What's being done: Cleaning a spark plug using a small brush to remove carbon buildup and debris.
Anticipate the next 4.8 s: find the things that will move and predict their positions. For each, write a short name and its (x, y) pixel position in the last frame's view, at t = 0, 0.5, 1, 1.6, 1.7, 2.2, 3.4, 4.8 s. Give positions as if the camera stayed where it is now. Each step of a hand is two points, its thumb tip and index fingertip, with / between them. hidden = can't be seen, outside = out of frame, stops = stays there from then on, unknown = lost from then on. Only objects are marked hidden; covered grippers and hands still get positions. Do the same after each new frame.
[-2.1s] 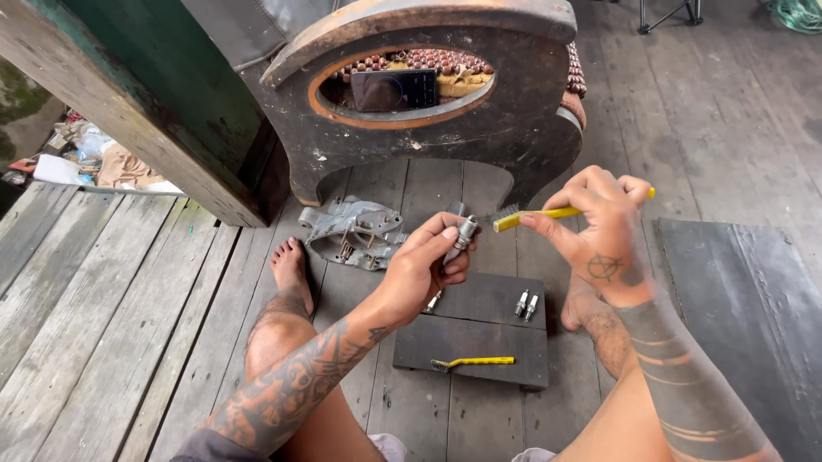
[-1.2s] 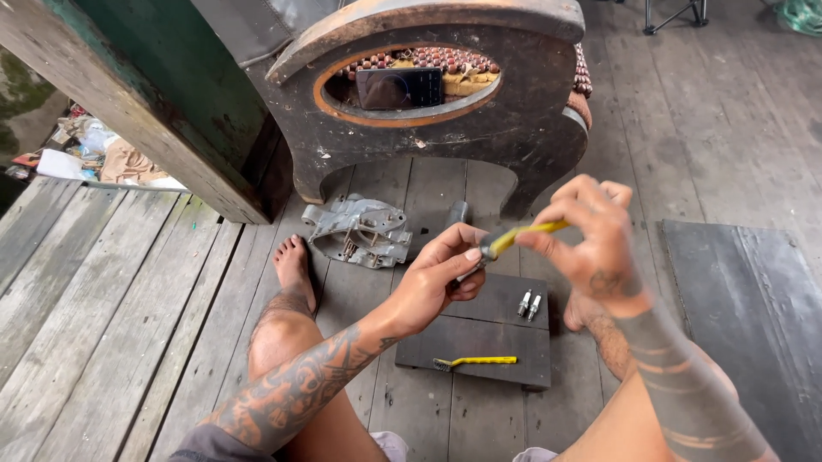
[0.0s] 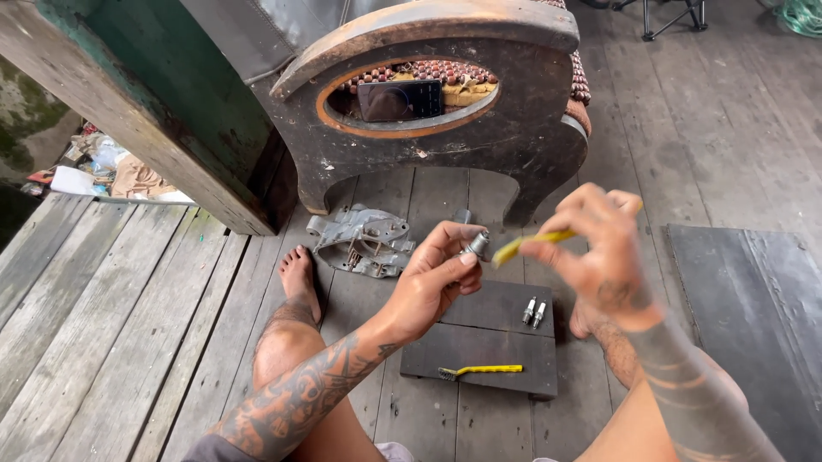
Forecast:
metal spark plug: (474, 249) (481, 250) (479, 250) (473, 242) (476, 243) (482, 249) (481, 268) (478, 249)
yellow-handled wire brush: (564, 234) (564, 233) (595, 217) (588, 217) (584, 222) (577, 230) (574, 237) (597, 209)
left hand: (471, 255)/(482, 233) (472, 256)/(488, 237) (466, 245)/(485, 232) (466, 253)/(481, 233) (468, 253)/(483, 236) (472, 255)/(492, 239) (474, 256)/(495, 258) (477, 261)/(480, 230)
right hand: (513, 246)/(540, 243) (517, 244)/(545, 240) (536, 230)/(560, 229) (529, 226)/(553, 227) (526, 238)/(550, 236) (526, 243)/(552, 238) (529, 254)/(553, 240) (543, 223)/(572, 219)

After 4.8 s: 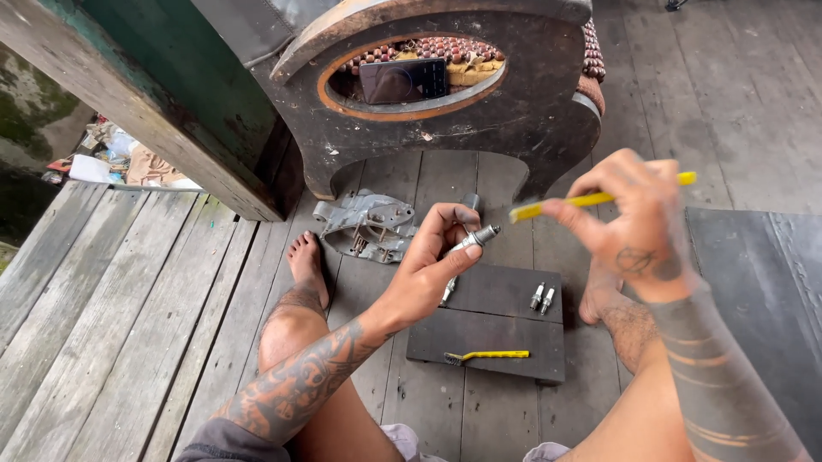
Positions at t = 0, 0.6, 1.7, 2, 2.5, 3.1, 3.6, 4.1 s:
yellow-handled wire brush: (600, 198) (593, 200) (579, 213) (574, 221) (602, 199) (607, 194) (563, 225) (595, 196)
left hand: (473, 252)/(476, 221) (474, 260)/(472, 221) (470, 242)/(480, 214) (467, 234)/(484, 225) (471, 231)/(486, 250) (469, 225)/(484, 242) (473, 229)/(477, 252) (478, 237)/(475, 255)
right hand: (542, 212)/(573, 209) (546, 211)/(571, 212) (536, 225)/(561, 218) (532, 233)/(555, 225) (554, 218)/(574, 212) (557, 218)/(576, 210) (525, 240)/(542, 228) (543, 222)/(561, 211)

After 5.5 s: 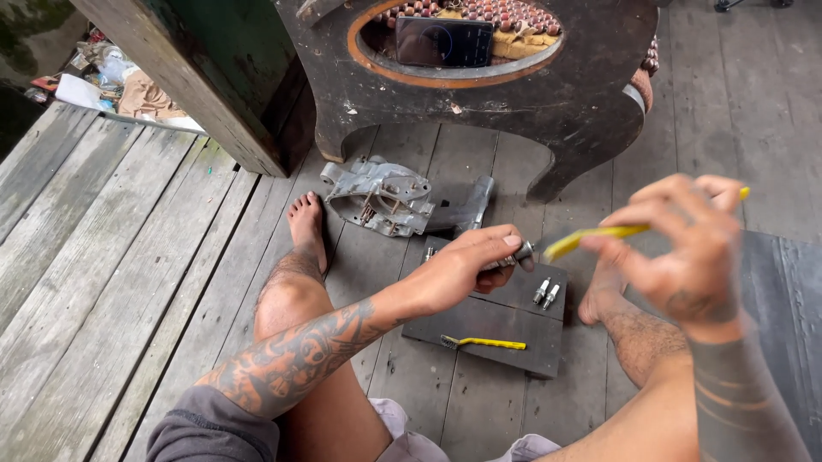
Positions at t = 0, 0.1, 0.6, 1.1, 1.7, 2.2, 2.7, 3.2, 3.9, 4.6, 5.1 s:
yellow-handled wire brush: (637, 228) (600, 251) (617, 233) (635, 219) (596, 252) (632, 219) (652, 219) (619, 255) (661, 225) (671, 208) (620, 254)
left hand: (511, 238)/(512, 267) (513, 240)/(513, 266) (513, 238)/(519, 270) (501, 235)/(511, 262) (499, 253)/(512, 271) (497, 248)/(513, 262) (511, 253)/(525, 262) (515, 260)/(531, 267) (499, 256)/(513, 266) (515, 264)/(525, 264) (515, 271)/(528, 250)
right hand: (577, 245)/(602, 236) (552, 265)/(574, 250) (564, 242)/(588, 236) (572, 239)/(601, 228) (560, 258)/(576, 254) (580, 235)/(601, 223) (598, 241)/(619, 227) (584, 269)/(597, 254) (600, 242)/(623, 232) (601, 226)/(632, 216) (576, 262)/(599, 252)

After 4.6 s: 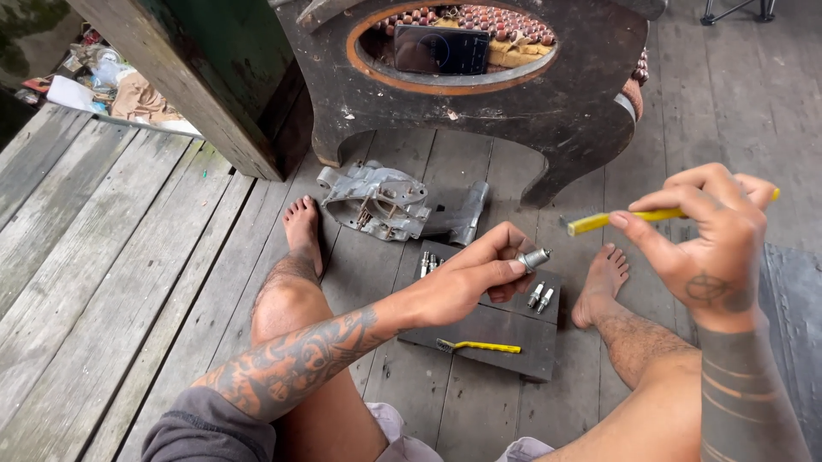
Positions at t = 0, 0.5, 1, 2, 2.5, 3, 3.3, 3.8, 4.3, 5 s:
yellow-handled wire brush: (668, 213) (619, 257) (646, 226) (607, 264) (654, 225) (643, 243) (666, 226) (616, 257) (666, 224) (648, 231)
left hand: (517, 266)/(526, 266) (517, 272)/(529, 252) (511, 259)/(533, 249) (505, 287)/(532, 252) (513, 263)/(529, 243) (520, 278)/(538, 255) (518, 273)/(533, 247) (525, 283)/(533, 262) (519, 277)/(544, 255) (514, 261)/(537, 257)
right hand: (601, 230)/(630, 220) (576, 265)/(598, 255) (592, 237)/(617, 231) (568, 273)/(592, 261) (596, 237)/(622, 231) (592, 257)/(613, 248) (602, 239)/(629, 232) (580, 266)/(599, 254) (605, 235)/(628, 231) (600, 242)/(627, 234)

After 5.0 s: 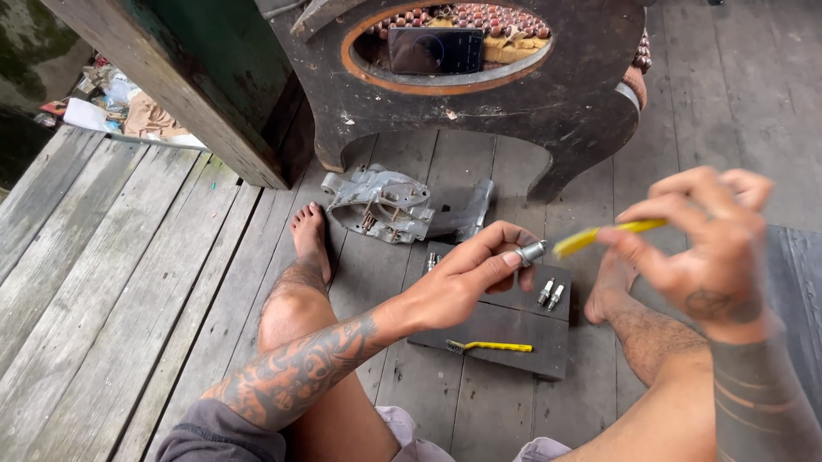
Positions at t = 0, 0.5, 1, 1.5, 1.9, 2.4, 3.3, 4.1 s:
metal spark plug: (525, 254) (530, 264) (530, 270) (525, 265) (521, 262) (525, 267) stops
yellow-handled wire brush: (652, 223) (658, 241) (621, 259) (662, 224) (658, 224) (662, 240) (616, 260) (641, 241)
left hand: (513, 259)/(538, 253) (513, 260)/(537, 268) (517, 257)/(534, 277) (513, 253)/(526, 275) (511, 249)/(523, 273) (511, 252)/(522, 276) (512, 253)/(516, 277) (512, 254)/(512, 281)
right hand: (602, 237)/(630, 228) (600, 260)/(625, 245) (579, 278)/(604, 258) (608, 240)/(632, 230) (601, 243)/(626, 231) (606, 256)/(630, 245) (575, 275)/(599, 257) (596, 257)/(615, 243)

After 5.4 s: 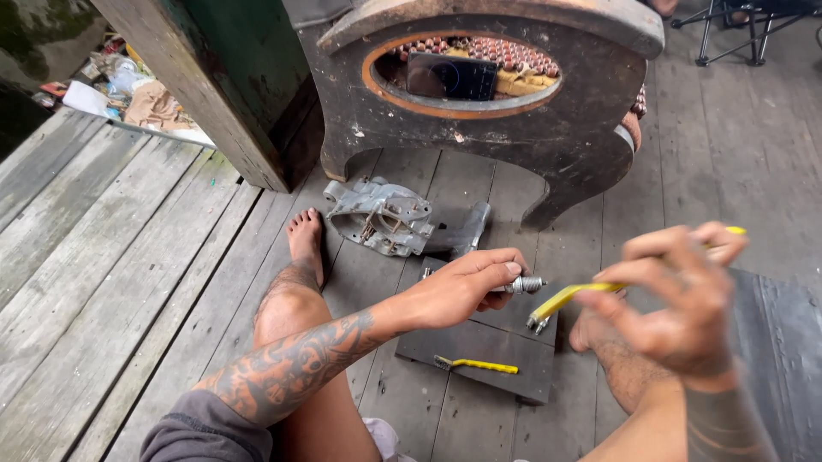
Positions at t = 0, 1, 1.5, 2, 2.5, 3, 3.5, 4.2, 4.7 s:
metal spark plug: (519, 285) (518, 283) (515, 283) (514, 282) (512, 271) (518, 278) (515, 276) (513, 273) (510, 271)
yellow-handled wire brush: (625, 284) (668, 249) (606, 287) (598, 276) (663, 253) (602, 282) (654, 246) (629, 255) (652, 251)
right hand: (582, 293)/(602, 286) (607, 260)/(633, 261) (560, 295)/(583, 289) (554, 285)/(583, 279) (593, 266)/(621, 267) (564, 283)/(588, 276) (598, 250)/(621, 252) (578, 266)/(603, 259) (592, 264)/(615, 263)

